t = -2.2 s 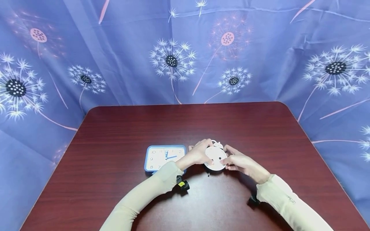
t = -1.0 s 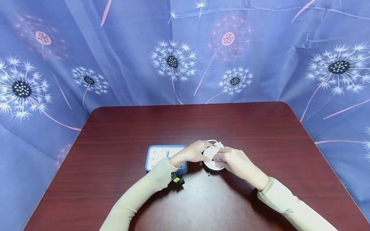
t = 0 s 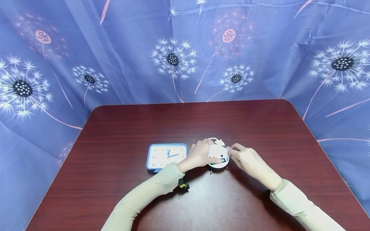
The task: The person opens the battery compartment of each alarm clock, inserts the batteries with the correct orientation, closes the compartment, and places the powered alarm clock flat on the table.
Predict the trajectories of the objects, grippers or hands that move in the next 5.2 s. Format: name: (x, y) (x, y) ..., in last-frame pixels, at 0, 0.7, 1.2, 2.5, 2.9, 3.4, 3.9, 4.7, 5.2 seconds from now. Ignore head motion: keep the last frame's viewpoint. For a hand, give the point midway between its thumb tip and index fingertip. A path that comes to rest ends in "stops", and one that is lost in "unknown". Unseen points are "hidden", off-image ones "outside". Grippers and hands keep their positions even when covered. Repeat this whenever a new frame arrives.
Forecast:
small white battery cover: (228, 151) (224, 150) (233, 147) (217, 160) (218, 162) (219, 163) (219, 163) (220, 163) hidden
right hand: (232, 155) (228, 158) (236, 152) (222, 162) (222, 160) (226, 153) (227, 158) (227, 158) (228, 152)

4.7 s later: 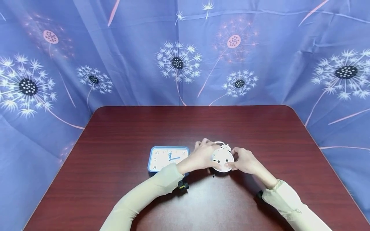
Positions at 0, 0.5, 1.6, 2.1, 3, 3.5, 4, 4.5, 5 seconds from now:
round black alarm clock with white back: (222, 160) (223, 160) (226, 157) (228, 154) (230, 138) (231, 138) (230, 138) (230, 141) (231, 145)
left hand: (224, 158) (220, 159) (226, 161) (227, 157) (232, 142) (230, 140) (229, 134) (226, 137) (228, 144)
right hand: (230, 162) (231, 156) (230, 157) (233, 153) (236, 145) (235, 143) (233, 141) (232, 144) (234, 146)

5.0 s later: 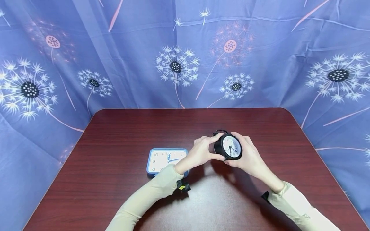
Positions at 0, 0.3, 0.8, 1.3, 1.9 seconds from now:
round black alarm clock with white back: (228, 146) (228, 148) (226, 152) (224, 154) (222, 158)
left hand: (226, 145) (226, 148) (225, 153) (223, 157) (222, 160)
right hand: (231, 147) (231, 149) (229, 152) (228, 155) (226, 158)

